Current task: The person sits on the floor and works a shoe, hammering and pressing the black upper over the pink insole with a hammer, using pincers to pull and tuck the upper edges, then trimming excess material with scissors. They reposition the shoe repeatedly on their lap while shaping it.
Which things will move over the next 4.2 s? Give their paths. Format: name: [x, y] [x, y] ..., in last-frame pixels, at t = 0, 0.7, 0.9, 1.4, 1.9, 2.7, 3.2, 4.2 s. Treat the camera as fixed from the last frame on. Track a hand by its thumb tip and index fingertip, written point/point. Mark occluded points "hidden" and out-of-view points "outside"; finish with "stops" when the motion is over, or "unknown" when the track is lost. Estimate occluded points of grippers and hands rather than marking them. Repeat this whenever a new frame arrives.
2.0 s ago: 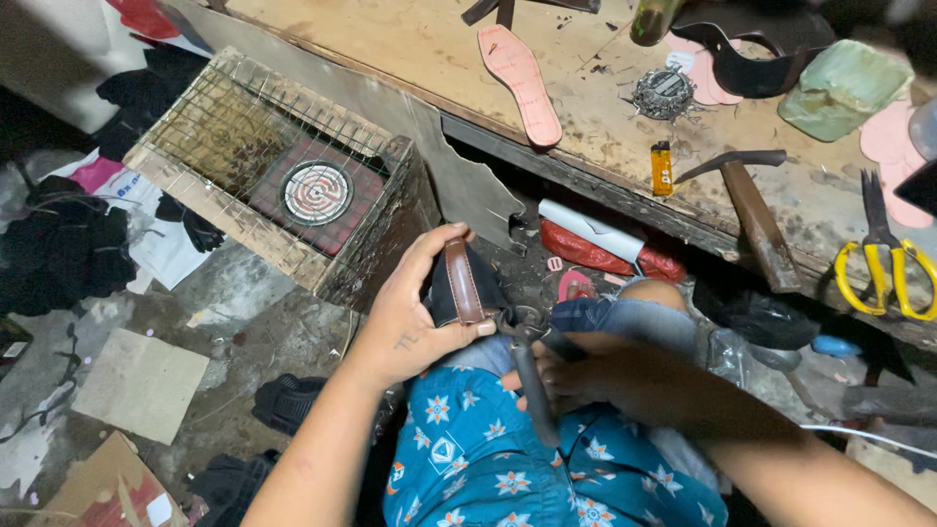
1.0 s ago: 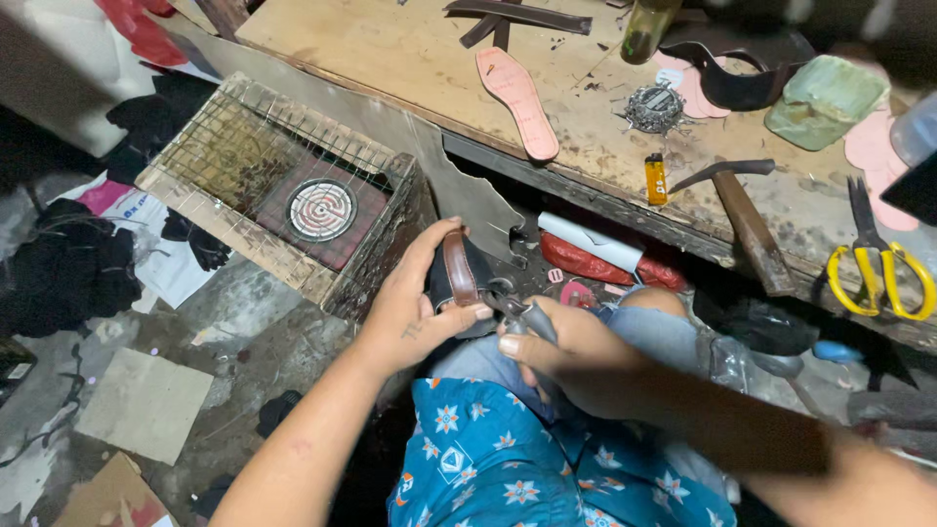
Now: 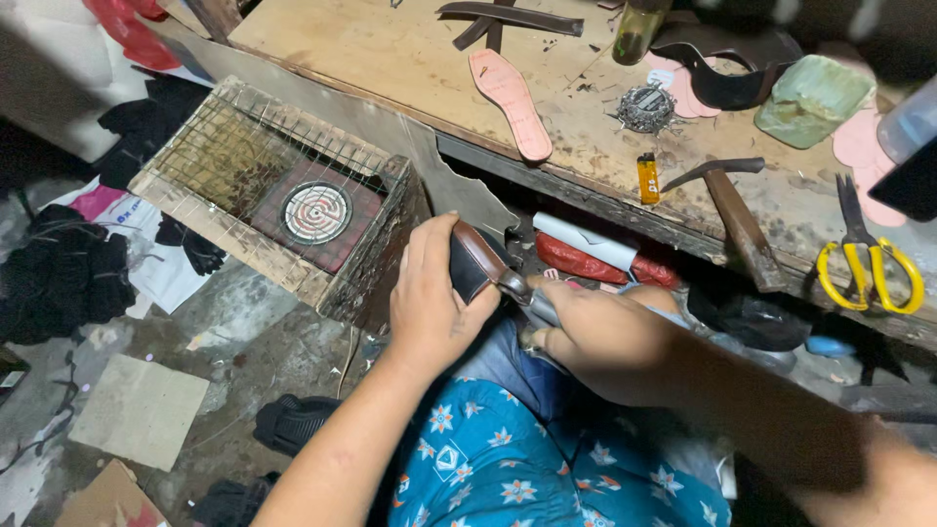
black shoe on a wooden last: [473, 269] [462, 275] [447, 273] [452, 280] [485, 375] [474, 348] [486, 380] [472, 365]
metal pincers: [536, 305] [515, 298] [504, 321] [508, 326] [574, 339] [543, 278] [534, 313] [546, 331]
left hand: [488, 286]/[451, 214] [476, 280]/[458, 214] [465, 269]/[429, 199] [468, 297]/[440, 227] [509, 394]/[463, 308] [451, 300]/[470, 286] [483, 357]/[499, 333] [469, 338]/[464, 322]
right hand: [538, 345]/[535, 288] [503, 317]/[505, 289] [498, 339]/[491, 330] [493, 335]/[481, 347] [546, 378]/[529, 343] [519, 285]/[508, 252] [515, 335]/[498, 302] [513, 367]/[520, 317]

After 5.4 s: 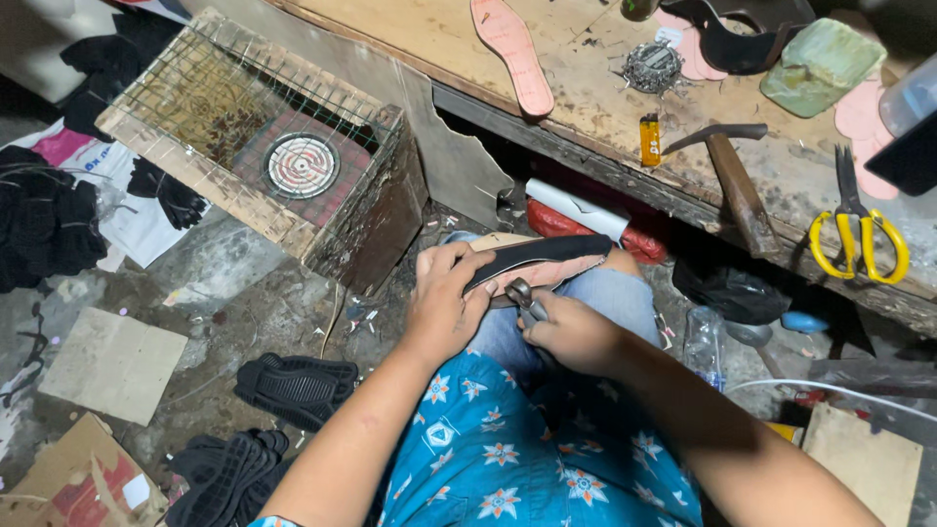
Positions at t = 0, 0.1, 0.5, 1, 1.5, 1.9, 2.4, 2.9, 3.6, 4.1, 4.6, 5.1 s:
black shoe on a wooden last: [524, 263] [522, 267] [527, 269] [532, 268] [536, 267] [540, 271] [540, 275] [554, 271] stops
metal pincers: [533, 309] [531, 310] [516, 311] [514, 310] [518, 310] [561, 307] [561, 304] [563, 303] [571, 305] [565, 337] [581, 310] [589, 318]
left hand: [486, 291]/[487, 259] [482, 297]/[488, 262] [475, 294]/[483, 265] [477, 296]/[490, 252] [497, 278]/[502, 247] [504, 291]/[507, 251] [499, 289]/[506, 252] [538, 276]/[541, 238] [541, 282]/[540, 250] [547, 285]/[549, 248] [560, 275]/[547, 247] [565, 286]/[546, 255]
right hand: [524, 331]/[519, 314] [527, 331]/[523, 302] [521, 332]/[530, 322] [515, 335]/[527, 323] [522, 332]/[535, 320] [578, 323]/[572, 304] [569, 324]/[571, 313] [570, 324]/[577, 313] [576, 339]/[582, 314] [579, 329]/[553, 323] [573, 328]/[580, 310] [571, 333]/[575, 352]

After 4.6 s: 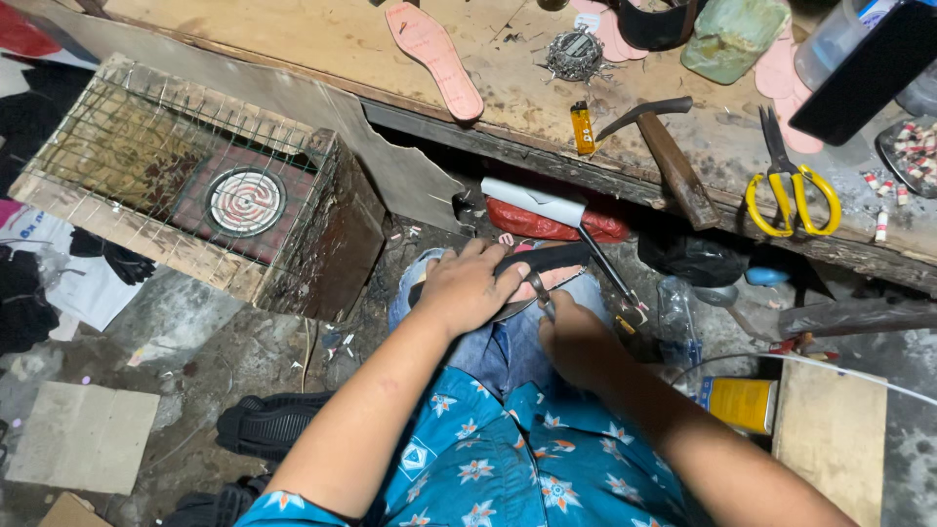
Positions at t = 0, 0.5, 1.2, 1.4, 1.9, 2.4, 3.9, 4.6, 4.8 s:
black shoe on a wooden last: [515, 269] [518, 274] [515, 278] [507, 289] [507, 288] [490, 292] [486, 276] [511, 281] [513, 282]
metal pincers: [546, 305] [554, 311] [602, 387] [602, 387] [602, 387] [602, 387] [602, 387] [573, 311] [569, 315]
wooden-handled hammer: [669, 155] [669, 155] [662, 153] [664, 150] [622, 295] [557, 295] [680, 177] stops
left hand: [521, 273]/[505, 246] [526, 283]/[506, 254] [521, 301]/[503, 251] [507, 310]/[503, 263] [513, 302]/[510, 285] [468, 310]/[477, 268] [443, 291]/[433, 261] [525, 289]/[518, 247] [518, 304]/[522, 262]
right hand: [544, 321]/[549, 302] [542, 328]/[549, 344] [637, 182]/[673, 139] [656, 173]/[687, 143] [584, 319]/[584, 293] [554, 324]/[575, 314] [568, 343]/[579, 309] [565, 329]/[565, 302] [570, 334]/[579, 319]

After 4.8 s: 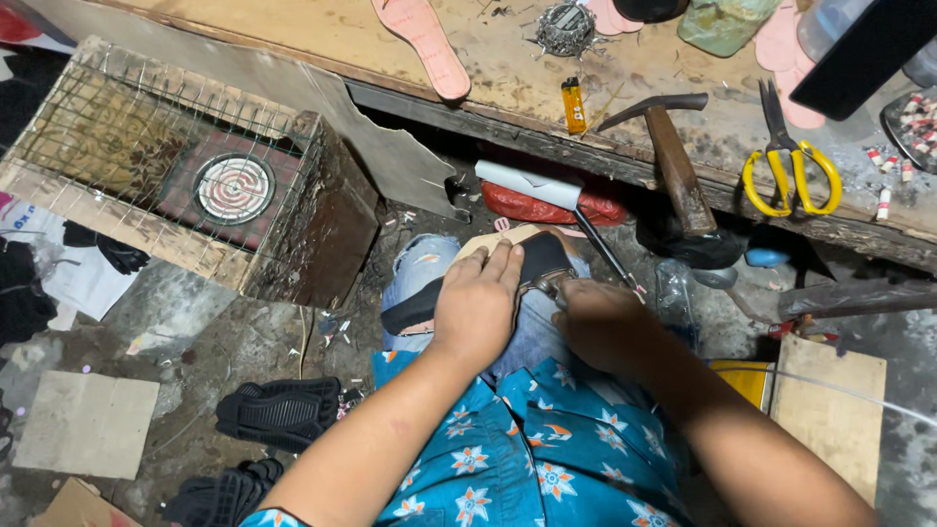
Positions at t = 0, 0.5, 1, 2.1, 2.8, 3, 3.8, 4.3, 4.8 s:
black shoe on a wooden last: [505, 266] [504, 263] [512, 264] [482, 274] [465, 266] [467, 264] [477, 274] [478, 265] [482, 263]
metal pincers: [561, 300] [542, 282] [543, 283] [544, 291] [469, 310] [464, 310] [480, 321] [485, 307] [490, 300]
left hand: [510, 289]/[514, 246] [512, 276]/[503, 241] [518, 267]/[511, 239] [447, 314]/[452, 258] [446, 313]/[444, 261] [434, 314]/[445, 261] [441, 313]/[454, 279] [449, 300]/[461, 260] [460, 288]/[470, 251]
right hand: [563, 319]/[574, 303] [547, 298]/[551, 286] [564, 302]/[562, 297] [530, 310]/[528, 297] [486, 335]/[477, 296] [483, 325]/[476, 295] [498, 346]/[496, 320] [514, 314]/[501, 278] [518, 313]/[512, 285]

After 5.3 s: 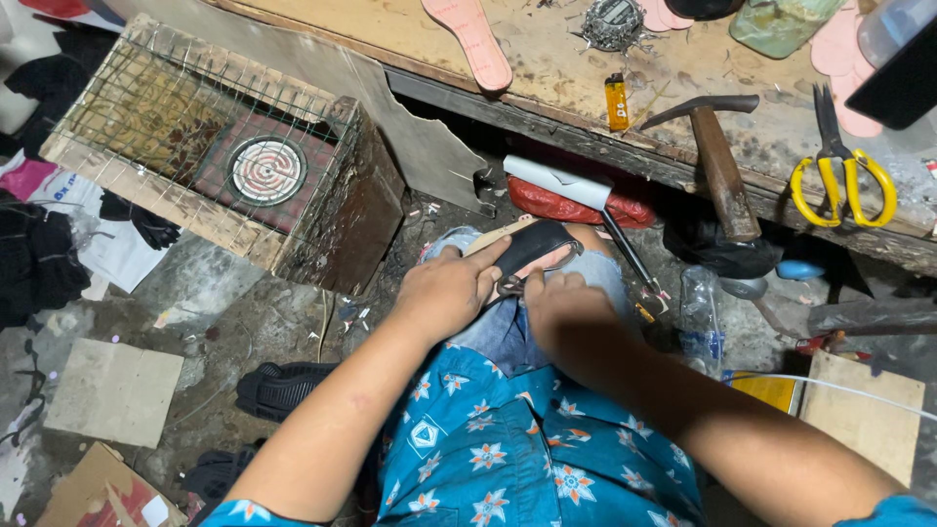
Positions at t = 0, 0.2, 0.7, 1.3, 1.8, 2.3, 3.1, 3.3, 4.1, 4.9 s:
black shoe on a wooden last: [515, 255] [518, 252] [520, 251] [525, 251] [521, 256] [504, 280] [503, 274] [502, 277] [515, 252] [520, 258]
metal pincers: [518, 290] [531, 284] [534, 292] [584, 360] stops
wooden-handled hammer: [717, 158] [717, 158] [717, 158] [717, 158] [709, 153] [615, 274] [517, 296] [535, 294] [517, 280] [518, 293]
left hand: [494, 274]/[505, 238] [496, 280]/[511, 242] [505, 267]/[508, 227] [517, 268]/[508, 226] [509, 301]/[482, 227] [467, 309]/[484, 274] [476, 304]/[491, 277] [473, 305]/[491, 270] [473, 302]/[470, 244] [470, 313]/[460, 262]
right hand: [550, 309]/[545, 282] [552, 294]/[544, 255] [560, 310]/[556, 276] [592, 387]/[584, 349] [673, 184]/[719, 136] [609, 301]/[618, 279] [519, 319]/[536, 300] [518, 336]/[520, 298] [525, 311]/[525, 255] [530, 327]/[509, 275]

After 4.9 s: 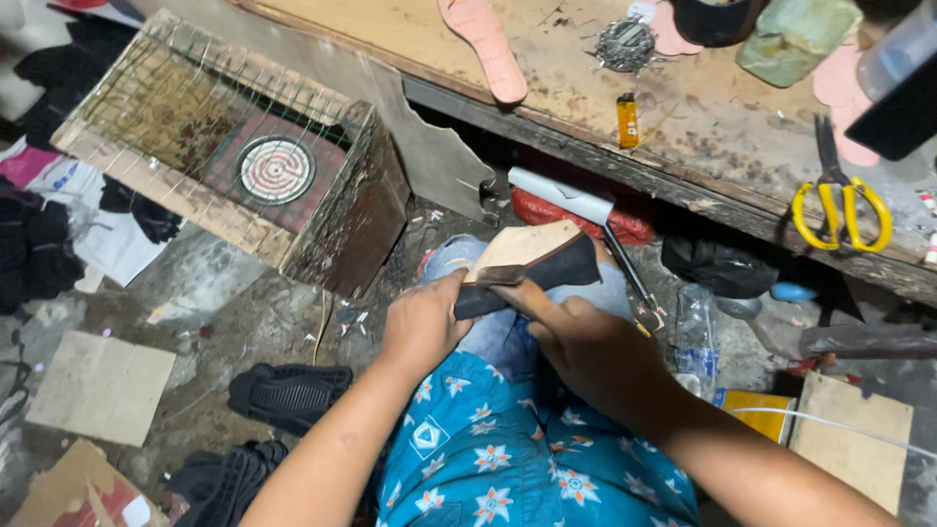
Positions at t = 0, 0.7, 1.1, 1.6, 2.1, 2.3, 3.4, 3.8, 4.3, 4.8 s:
black shoe on a wooden last: [524, 268] [511, 283] [501, 273] [506, 268] [505, 233] [494, 227] [541, 238] [512, 274] [488, 328] [495, 362]
metal pincers: [590, 374] [590, 374] [590, 374] [590, 374] hidden hidden hidden hidden [550, 319] [565, 336]
wooden-handled hammer: [530, 300] [630, 260] [592, 277] [618, 253] [732, 161] [733, 160] [743, 171] stops
left hand: [472, 320]/[465, 269] [475, 319]/[478, 275] [459, 299]/[460, 264] [460, 304]/[459, 270] [508, 316]/[518, 278] [503, 305]/[507, 269] [529, 339]/[527, 269] [518, 307]/[507, 231] [455, 265]/[486, 252] [506, 340]/[521, 308]
right hand: [535, 336]/[516, 283] [626, 298]/[642, 246] [586, 313]/[601, 260] [610, 289]/[620, 240] [727, 184]/[743, 145] [726, 183]/[745, 144] [535, 315]/[535, 263] [547, 302]/[538, 293] [526, 337]/[525, 275] [544, 359]/[538, 324]

